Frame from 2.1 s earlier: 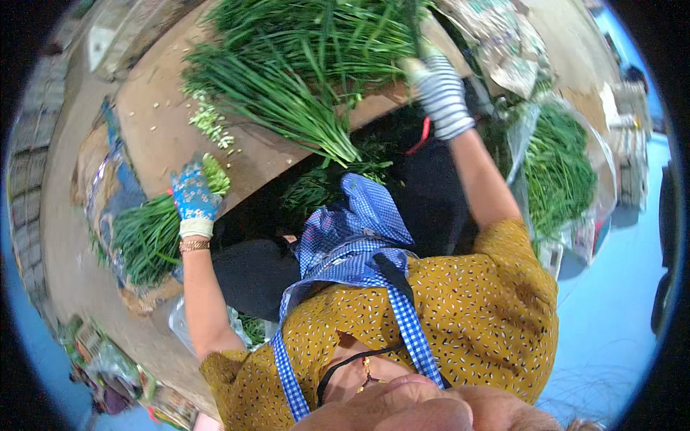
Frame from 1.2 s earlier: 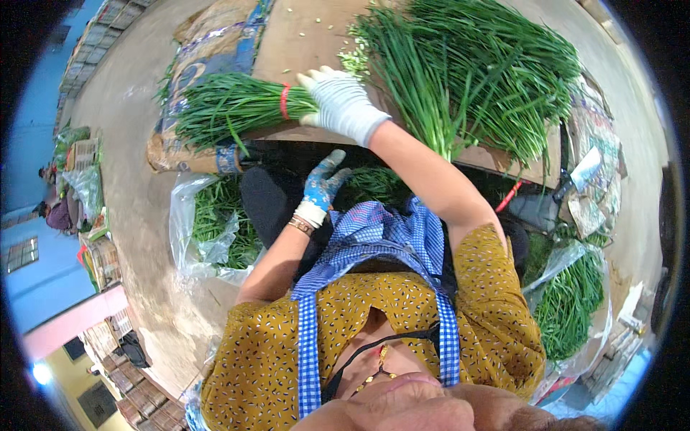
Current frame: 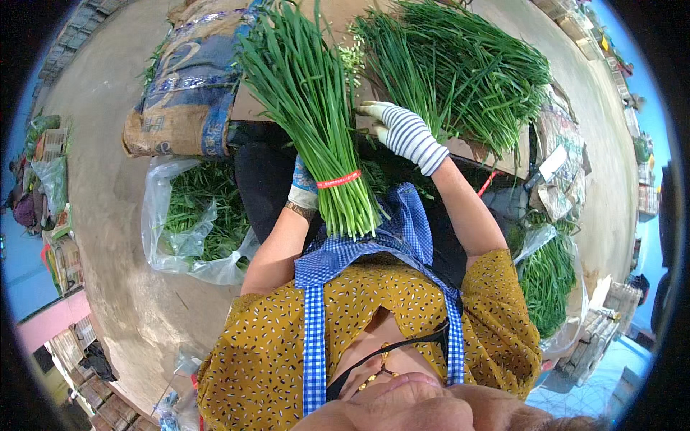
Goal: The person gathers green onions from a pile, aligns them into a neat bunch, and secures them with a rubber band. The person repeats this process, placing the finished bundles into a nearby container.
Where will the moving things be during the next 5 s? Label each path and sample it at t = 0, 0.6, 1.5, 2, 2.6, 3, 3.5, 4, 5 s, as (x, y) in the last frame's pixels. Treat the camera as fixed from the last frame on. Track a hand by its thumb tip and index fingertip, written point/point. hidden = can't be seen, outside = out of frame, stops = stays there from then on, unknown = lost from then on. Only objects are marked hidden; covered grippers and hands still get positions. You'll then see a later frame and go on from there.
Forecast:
green onion bundle with red band: (313, 124) (323, 116) (335, 123) (495, 169) (446, 369) (427, 330) (428, 326) (438, 337) (438, 337)
left hand: (308, 140)/(330, 132) (324, 139)/(332, 131) (330, 153)/(339, 148) (413, 182)/(425, 164) (458, 230)/(471, 220) (448, 213)/(453, 206) (443, 203)/(448, 198) (432, 190)/(438, 185) (410, 205)/(423, 200)
right hand: (375, 126)/(362, 105) (381, 159)/(376, 143) (390, 179)/(397, 160) (468, 213)/(479, 178) (444, 378)/(442, 369) (425, 324)/(414, 338) (427, 326)/(415, 336) (411, 295)/(409, 294) (424, 338)/(406, 339)

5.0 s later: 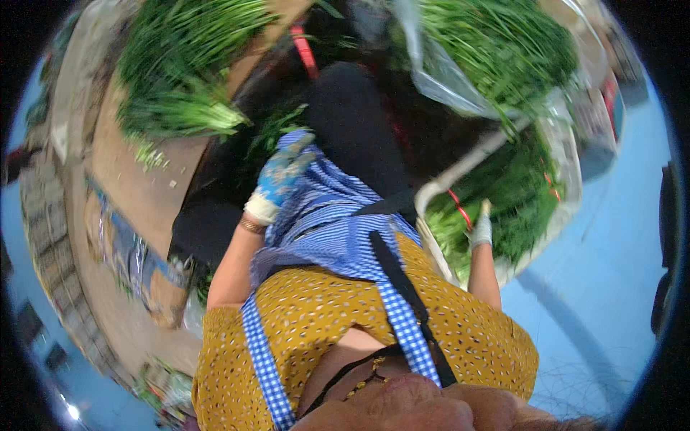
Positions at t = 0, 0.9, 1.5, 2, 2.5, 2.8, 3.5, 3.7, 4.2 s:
small loose bunch of green onions: (183, 113) (154, 127) (126, 179) (121, 192) (90, 256) (97, 246) (91, 280) (111, 316) (115, 328)
heap of cut onion ends: (150, 156) (150, 156) (150, 156) (150, 156) (150, 156) (150, 156) (150, 156) (143, 134) (146, 179)
left hand: (307, 168)/(313, 147) (217, 160)/(216, 144) (178, 167)/(184, 147) (176, 186)/(184, 169) (112, 263)/(114, 238) (121, 255)/(124, 237) (119, 286)/(120, 272) (133, 319)/(134, 310) (131, 328)/(133, 315)
right hand: (486, 202)/(476, 214) (222, 149)/(233, 145) (187, 202)/(169, 165) (224, 90)/(214, 81) (189, 154)/(183, 152) (157, 163)/(158, 162) (115, 128)/(114, 123) (119, 134)/(116, 127) (117, 175)/(109, 175)

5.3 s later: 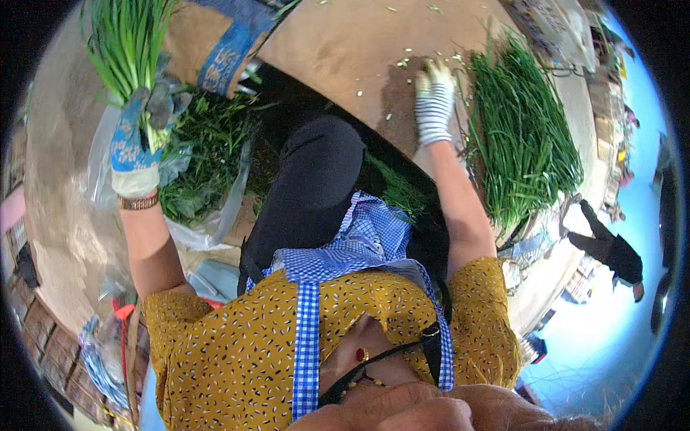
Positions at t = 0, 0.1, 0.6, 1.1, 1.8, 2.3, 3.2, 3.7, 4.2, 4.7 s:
small loose bunch of green onions: (132, 59) (146, 40) outside outside (396, 23) (431, 30) (464, 105) stops
thick loose bunch of green onions: hidden hidden hidden hidden hidden hidden (492, 165) (484, 163) (473, 157) (448, 176)
left hand: (137, 100)/(148, 79) (146, 97)/(162, 70) (176, 74)/(193, 51) (277, 33)/(287, 42) (327, 69)/(331, 68) (364, 57)/(350, 20) (449, 191)/(447, 189) (454, 199)/(453, 197) (441, 191)/(442, 188) (413, 214)/(418, 216)
right hand: (420, 73)/(428, 61) (389, 64)/(395, 52) (371, 37)/(382, 15) (405, 5)/outside (387, 77)/(386, 66) (366, 99)/(373, 81) (488, 205)/(499, 205) (447, 213)/(462, 205) (465, 194)/(465, 190) (439, 217)/(430, 208)

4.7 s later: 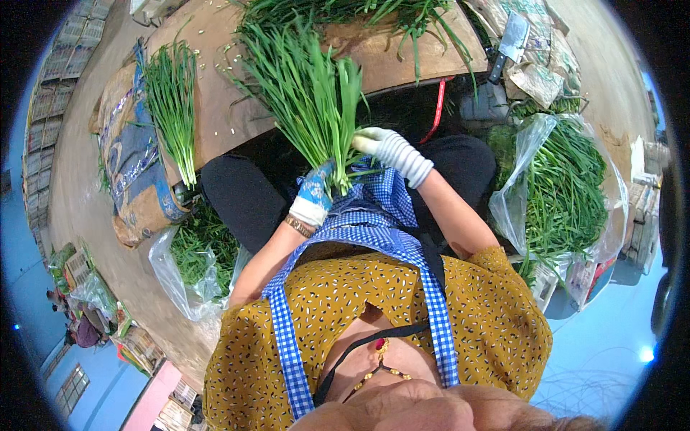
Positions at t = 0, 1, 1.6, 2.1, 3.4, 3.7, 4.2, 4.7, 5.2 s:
thick loose bunch of green onions: (313, 102) (286, 136) (247, 14) (254, 19) (182, 154) (184, 165) (213, 168) (234, 193) (227, 214)
left hand: (328, 163)/(341, 157) (284, 148)/(287, 140) (250, 23)/(259, 7) (263, 11)/outside (113, 174)/(116, 152) (113, 185)/(122, 158) (141, 193)/(151, 170) (181, 198)/(188, 185) (169, 220)/(173, 212)
right hand: (354, 136)/(351, 135) (312, 173)/(306, 140) outside (276, 36)/(261, 23) (286, 86)/(263, 82) (316, 134)/(300, 119) (314, 148)/(313, 110) (323, 179)/(329, 165) (335, 131)/(329, 113)

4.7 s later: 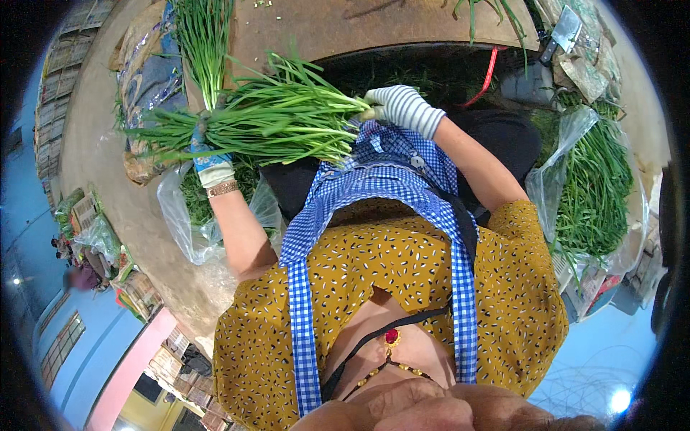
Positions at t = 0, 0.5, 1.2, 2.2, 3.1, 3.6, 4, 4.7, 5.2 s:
thick loose bunch of green onions: (259, 121) (246, 145) (260, 132) (256, 123) (261, 105) (259, 107) (253, 108) (259, 114) (249, 124)
left hand: (198, 122)/(208, 111) (181, 145)/(187, 137) (193, 133)/(199, 120) (191, 134)/(200, 119) (209, 118)/(216, 104) (199, 128)/(206, 111) (194, 131)/(203, 116) (206, 139)/(212, 126) (201, 147)/(207, 135)
right hand: (361, 119)/(368, 108) (382, 70)/(377, 50) (352, 108)/(348, 104) (325, 114)/(330, 103) (322, 99)/(319, 96) (383, 85)/(388, 85) (320, 104)/(322, 96) (296, 100)/(295, 98) (334, 103)/(340, 70)

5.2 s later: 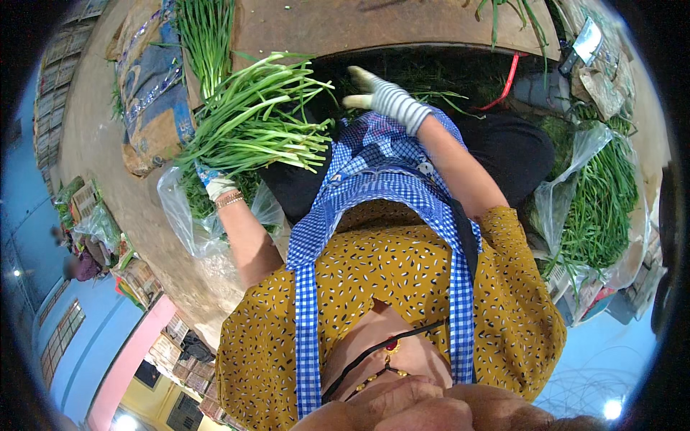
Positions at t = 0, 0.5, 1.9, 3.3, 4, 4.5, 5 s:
thick loose bunch of green onions: (253, 121) (258, 123) (262, 129) (269, 132) (267, 130) (263, 134) hidden
few thin green onion leaves: hidden hidden hidden (408, 88) (393, 76) (398, 92) (398, 92)
left hand: (203, 144)/(209, 132) (197, 148)/(206, 131) (197, 129)/(203, 117) (201, 138)/(206, 123) (201, 138)/(212, 125) (203, 141)/(212, 127) unknown
right hand: (346, 104)/(352, 68) (406, 86)/(411, 63) (358, 87)/(363, 80) (443, 94)/(448, 89) (438, 82)/(432, 78) (320, 107)/(313, 110) (432, 102)/(435, 89)

